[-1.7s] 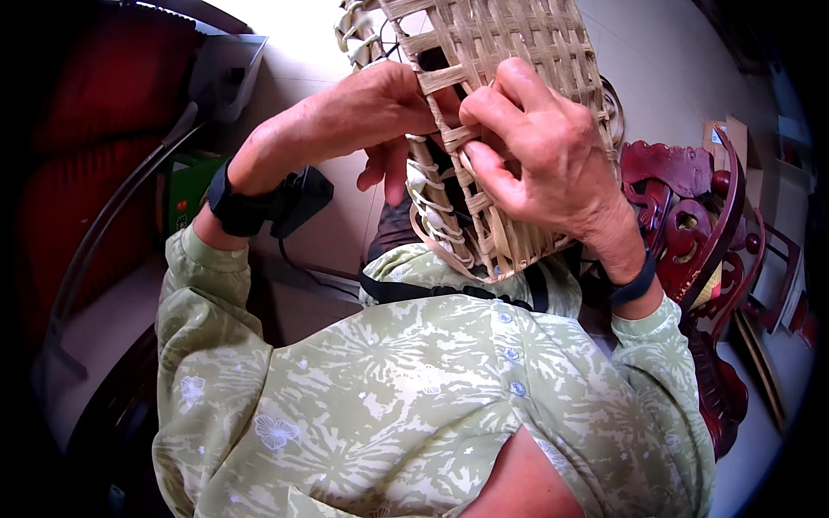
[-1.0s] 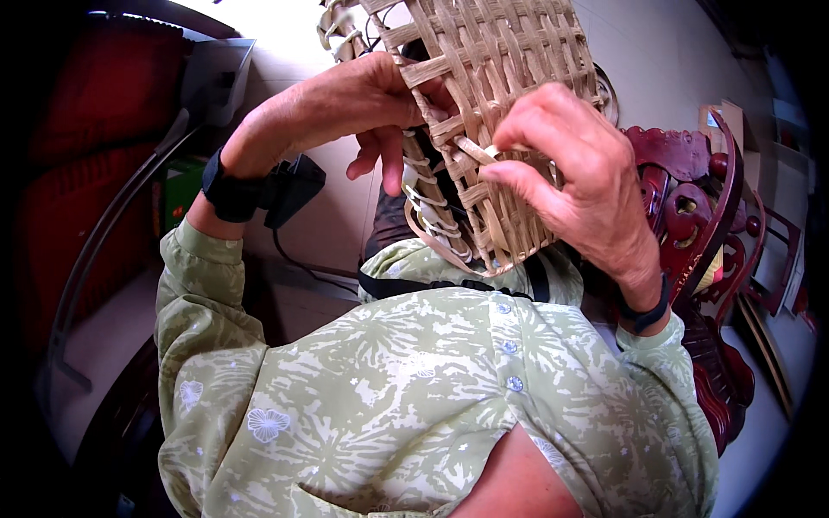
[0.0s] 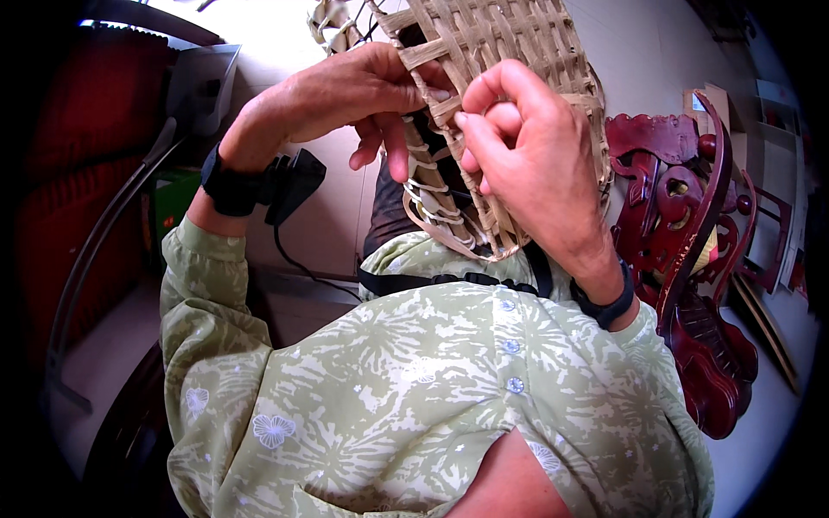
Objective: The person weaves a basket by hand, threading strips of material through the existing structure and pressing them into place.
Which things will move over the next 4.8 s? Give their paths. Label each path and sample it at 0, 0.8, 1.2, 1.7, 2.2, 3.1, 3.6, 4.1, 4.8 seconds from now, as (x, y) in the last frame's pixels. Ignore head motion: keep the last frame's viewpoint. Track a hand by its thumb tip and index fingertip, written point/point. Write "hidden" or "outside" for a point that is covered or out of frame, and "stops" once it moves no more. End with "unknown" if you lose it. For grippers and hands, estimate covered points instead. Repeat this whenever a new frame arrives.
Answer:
woven basket: (460, 97) (477, 71) (487, 43) (542, 114) (549, 126) (539, 150) (535, 109) (523, 131) (525, 119)
long tan weaving strip: (461, 129) (504, 158) (514, 159) (587, 157) (586, 158) (585, 187) (512, 107) (557, 104) (547, 88)
left hand: (433, 94)/(450, 103) (404, 74)/(416, 89) (421, 25)/(419, 75) (530, 71)/(515, 96) (537, 88)/(524, 108) (529, 127)/(518, 114) (506, 105)/(500, 115) (491, 105)/(483, 108) (493, 105)/(482, 110)
right hand: (473, 118)/(477, 111) (450, 89)/(457, 83) (439, 76)/(439, 89) (554, 76)/(553, 105) (604, 173)/(567, 131) (604, 63)/(563, 36) (517, 144)/(530, 125) (558, 59)/(538, 66) (545, 131)/(553, 98)

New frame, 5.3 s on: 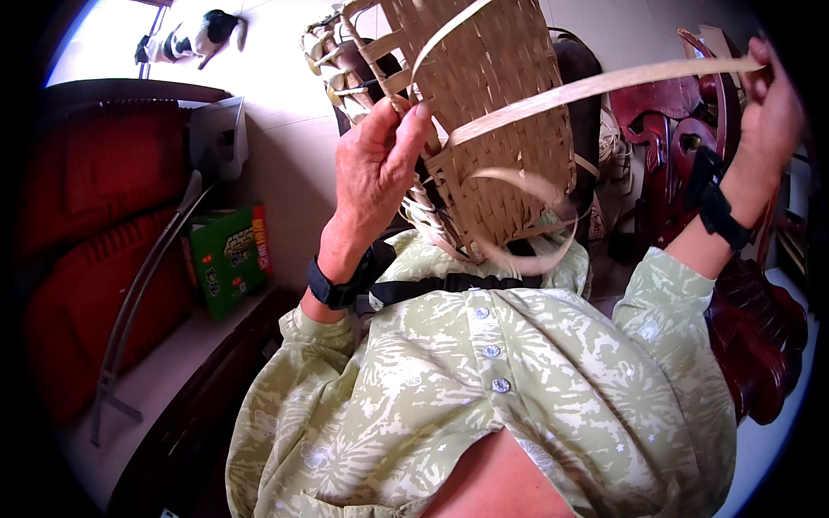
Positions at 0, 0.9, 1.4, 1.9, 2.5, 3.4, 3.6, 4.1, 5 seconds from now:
woven basket: (464, 114) (447, 108) (443, 109) (440, 107) (445, 93) (448, 100) (439, 100) (425, 102) (413, 94)
long tan weaving strip: (454, 88) (471, 109) (502, 166) (523, 253) (528, 245) (440, 84) (428, 81) (405, 84) (510, 239)
left hand: (422, 112)/(417, 129) (432, 112)/(429, 105) (420, 104)/(408, 129) (427, 112)/(417, 126) (344, 89)/(348, 59) (404, 87)/(388, 58) (406, 84)/(392, 56) (393, 82)/(394, 54) (367, 96)/(361, 47)

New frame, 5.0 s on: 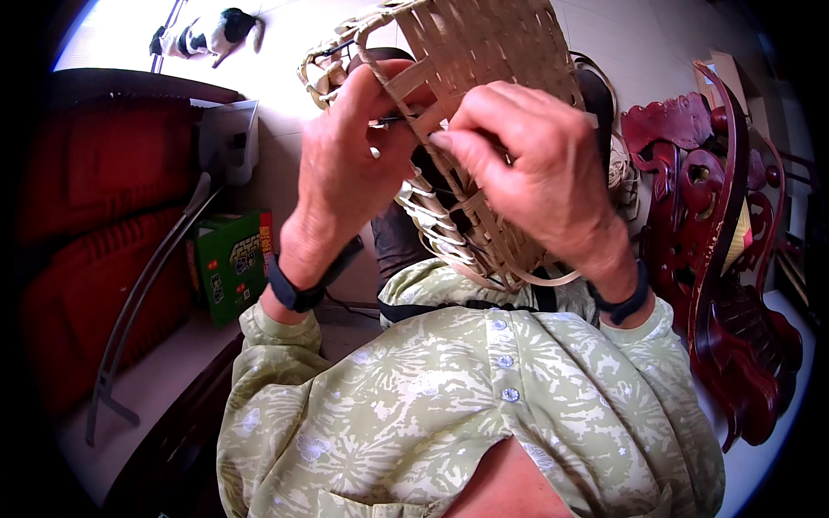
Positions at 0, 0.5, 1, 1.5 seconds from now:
long tan weaving strip: (544, 281) (511, 201) (532, 284) (491, 179)
left hand: (409, 124)/(408, 72) (411, 105)/(373, 68) (413, 99)/(379, 72) (392, 111)/(366, 70)
right hand: (466, 123)/(478, 119) (463, 103)/(444, 81) (447, 105)/(461, 106) (425, 77)/(438, 83)

